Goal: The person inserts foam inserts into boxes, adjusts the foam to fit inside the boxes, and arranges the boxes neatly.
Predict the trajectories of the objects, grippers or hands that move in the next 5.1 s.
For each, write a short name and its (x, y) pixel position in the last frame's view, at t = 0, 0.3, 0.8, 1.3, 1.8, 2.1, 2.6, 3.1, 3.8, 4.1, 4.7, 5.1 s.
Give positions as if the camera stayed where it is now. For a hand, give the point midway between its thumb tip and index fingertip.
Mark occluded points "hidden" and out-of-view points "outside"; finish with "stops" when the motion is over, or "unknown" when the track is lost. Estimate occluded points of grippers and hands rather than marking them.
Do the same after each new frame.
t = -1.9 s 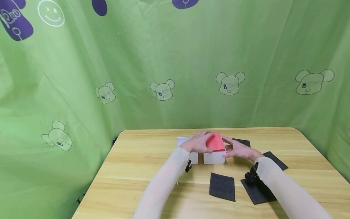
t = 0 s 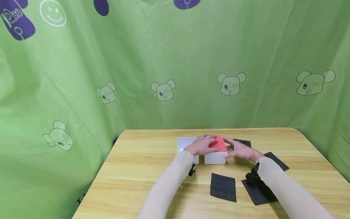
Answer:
left hand: (227, 144) (227, 144) (227, 145) (228, 145) (229, 145) (228, 146) (222, 145) (221, 145) (218, 145) (218, 145) (218, 145) (207, 139)

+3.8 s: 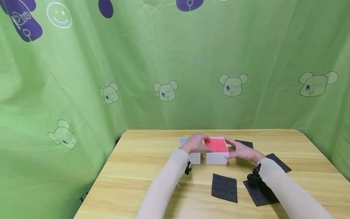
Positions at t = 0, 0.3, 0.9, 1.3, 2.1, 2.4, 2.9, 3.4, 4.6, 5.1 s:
black foam sheet: (247, 144) (247, 144) (247, 144) (247, 144) (247, 144) (247, 144) (247, 144) (240, 146) (242, 149) (242, 150)
left hand: (219, 146) (219, 146) (220, 146) (208, 139) (193, 145) stops

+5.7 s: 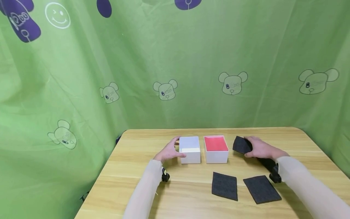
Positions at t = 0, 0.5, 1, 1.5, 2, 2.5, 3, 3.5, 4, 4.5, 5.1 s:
black foam sheet: (242, 145) (239, 138) (224, 138) (207, 140) (196, 142) (191, 143) (188, 144) stops
right hand: (251, 145) (248, 138) (234, 138) (216, 140) (205, 142) (200, 143) (198, 144) stops

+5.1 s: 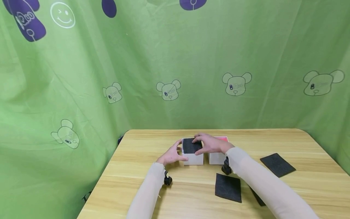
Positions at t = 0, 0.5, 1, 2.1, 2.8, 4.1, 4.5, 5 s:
right hand: (201, 147) (203, 147) (203, 148) (206, 146) (202, 146) (197, 146) (196, 146) (194, 147)

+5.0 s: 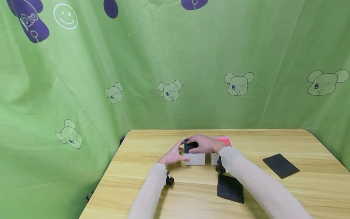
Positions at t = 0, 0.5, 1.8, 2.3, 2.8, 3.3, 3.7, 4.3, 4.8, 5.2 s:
black foam sheet: (281, 165) (281, 165) (281, 165) (281, 165) (278, 166) (277, 165) (277, 165) (277, 164) (275, 163) (268, 154)
right hand: (196, 147) (195, 147) (223, 140) (255, 143) (277, 159) (279, 164) (281, 164) (282, 163) (281, 161) (274, 153)

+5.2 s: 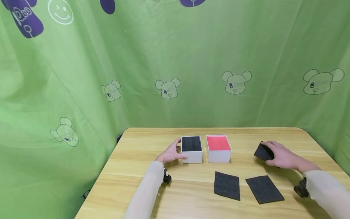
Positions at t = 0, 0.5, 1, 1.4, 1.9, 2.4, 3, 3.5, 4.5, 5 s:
black foam sheet: (264, 152) (252, 142) (238, 139) (225, 138) (210, 138) (198, 141) (194, 143) (190, 143) (187, 144) (187, 144)
right hand: (270, 151) (258, 141) (246, 137) (232, 136) (218, 137) (206, 139) (201, 142) (199, 142) (195, 144) (194, 143)

